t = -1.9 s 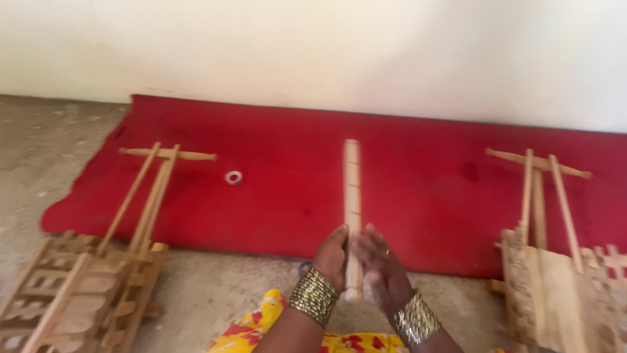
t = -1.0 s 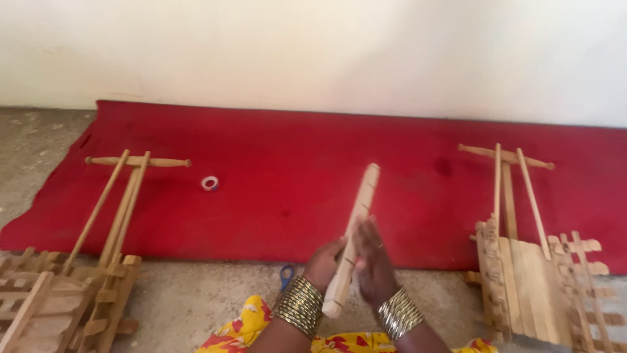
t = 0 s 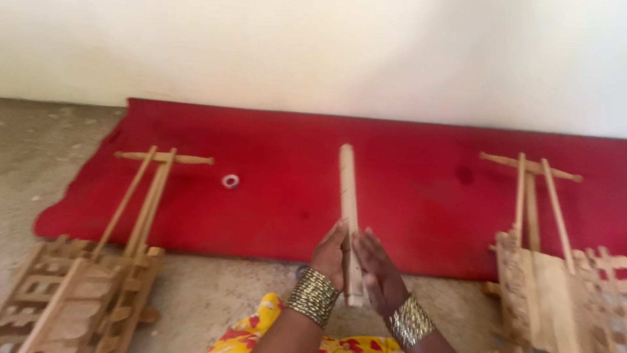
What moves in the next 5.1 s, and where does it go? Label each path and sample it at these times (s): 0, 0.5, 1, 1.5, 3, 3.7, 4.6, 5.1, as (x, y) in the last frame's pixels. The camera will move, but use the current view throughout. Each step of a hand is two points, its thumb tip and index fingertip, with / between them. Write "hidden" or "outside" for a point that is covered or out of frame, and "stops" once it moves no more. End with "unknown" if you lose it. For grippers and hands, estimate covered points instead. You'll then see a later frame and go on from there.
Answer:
carved wooden stick: (350, 224) (344, 221) (328, 224) (339, 229) (355, 261) (347, 245) (332, 236) (328, 242)
left hand: (341, 228)/(352, 223) (333, 228)/(347, 235) (322, 220)/(341, 225) (317, 218)/(344, 224) (345, 258)/(369, 248) (335, 234)/(345, 233) (307, 225)/(321, 217) (321, 228)/(315, 223)
right hand: (366, 276)/(356, 239) (353, 290)/(339, 249) (341, 312)/(330, 265) (346, 302)/(331, 261) (365, 263)/(377, 233) (349, 263)/(353, 236) (389, 247)/(401, 219) (388, 245)/(380, 240)

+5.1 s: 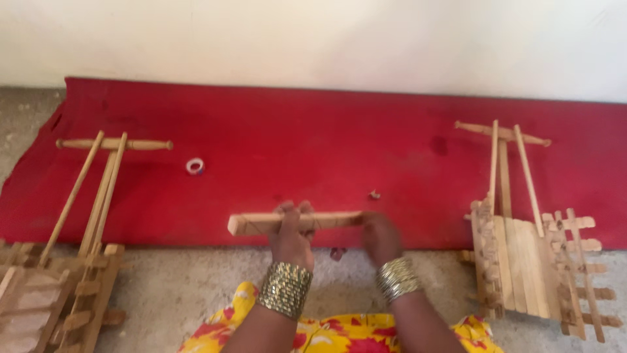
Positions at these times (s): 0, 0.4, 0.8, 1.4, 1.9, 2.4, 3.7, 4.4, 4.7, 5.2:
carved wooden stick: (304, 223) (295, 214) (288, 212) (302, 222) (312, 216) (303, 206) (305, 220) (332, 219) (343, 221) (339, 224)
dark red sandpaper piece: (337, 254) (336, 251) (353, 236) (355, 226) (359, 227) hidden hidden hidden hidden hidden
left hand: (295, 209)/(289, 204) (296, 208)/(286, 197) (288, 206)/(276, 201) (289, 206)/(286, 209) (303, 200)/(305, 202) (280, 198)/(284, 194) (278, 212)/(281, 211) (292, 208)/(317, 207) (312, 209)/(328, 205) (328, 223)/(319, 211)
right hand: (365, 220)/(357, 216) (339, 255)/(336, 252) (352, 234)/(352, 236) (355, 229)/(349, 222) (359, 226)/(356, 221) (370, 207)/(364, 200) (313, 238)/(304, 228) (367, 220)/(360, 212) (387, 223)/(382, 216) (406, 212)/(407, 209)

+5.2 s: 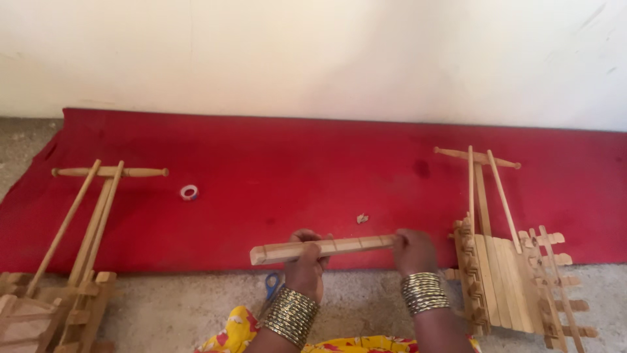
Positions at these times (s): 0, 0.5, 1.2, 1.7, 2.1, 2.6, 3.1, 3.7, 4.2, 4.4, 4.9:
carved wooden stick: (330, 247) (320, 247) (323, 247) (318, 245) (320, 247) (312, 251) (314, 242) stops
left hand: (319, 245)/(311, 234) (309, 254)/(306, 242) (315, 244)/(310, 240) (303, 239)/(302, 238) (304, 239)/(305, 236) (302, 235)/(296, 235) (279, 229)/(299, 228) (295, 232)/(305, 229) stops
right hand: (394, 233)/(394, 230) (383, 228)/(385, 223) (379, 229)/(379, 222) (378, 228)/(379, 220) (346, 245)/(339, 236) (323, 254)/(315, 244) (335, 246)/(331, 239) (326, 252)/(318, 244) (355, 238)/(352, 231) (335, 247)/(328, 238) (322, 251)/(313, 243)

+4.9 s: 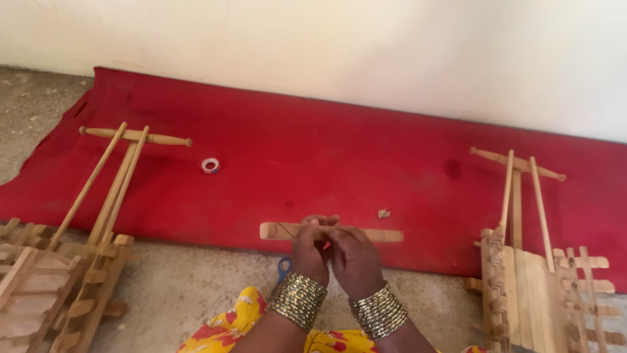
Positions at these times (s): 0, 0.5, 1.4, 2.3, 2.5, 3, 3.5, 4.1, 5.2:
carved wooden stick: (331, 233) (332, 231) (334, 225) (329, 233) (326, 231) (327, 234) (328, 235) (255, 189) (381, 238)
left hand: (314, 221)/(323, 221) (324, 230)/(320, 221) (332, 224)/(326, 216) (312, 220)/(313, 221) (310, 219)/(307, 218) (281, 217)/(305, 216) (286, 213)/(304, 212) (296, 206)/(314, 212) (375, 245)/(383, 260)
right hand: (339, 242)/(330, 233) (362, 234)/(355, 222) (385, 226)/(384, 222) (337, 238)/(329, 232) (384, 229)/(380, 223) (358, 235)/(352, 232) (326, 238)/(326, 227) (321, 240)/(325, 216) (384, 227)/(391, 197)

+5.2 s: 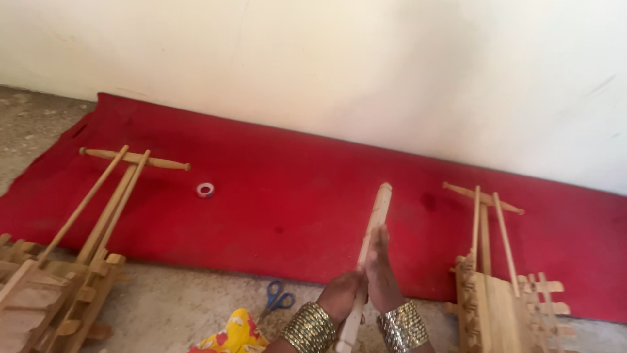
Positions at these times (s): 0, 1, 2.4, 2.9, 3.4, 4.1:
carved wooden stick: (364, 265) (342, 253) (340, 245) (345, 252) (323, 244) (345, 274)
left hand: (359, 272)/(366, 287) (358, 272)/(354, 269) (353, 276)/(350, 264) (335, 258)/(346, 272) (316, 250)/(329, 260) (345, 297)/(353, 267)
right hand: (368, 254)/(373, 227) (363, 279)/(360, 271) (369, 269)/(363, 263) (354, 273)/(346, 266) (329, 275)/(324, 275) (362, 261)/(354, 252)

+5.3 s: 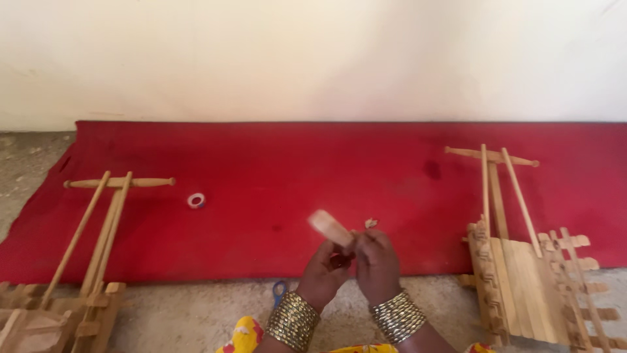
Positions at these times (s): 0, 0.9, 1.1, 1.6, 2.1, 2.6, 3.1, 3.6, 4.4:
carved wooden stick: (343, 237) (318, 245) (323, 246) (332, 247) (329, 247) (329, 246) (324, 251) (332, 251) (328, 247)
left hand: (352, 265)/(351, 243) (302, 239)/(326, 229) (307, 239)/(330, 228) (317, 238)/(341, 233) (318, 236)/(336, 233) (317, 236)/(337, 234) (323, 248)/(322, 240) (334, 258)/(329, 240) (334, 250)/(327, 225)
right hand: (356, 245)/(351, 237) (374, 236)/(367, 226) (386, 233)/(378, 222) (377, 235)/(368, 223) (366, 243)/(358, 232) (372, 240)/(366, 236) (393, 228)/(393, 224) (390, 234)/(390, 231) (377, 236)/(376, 232)

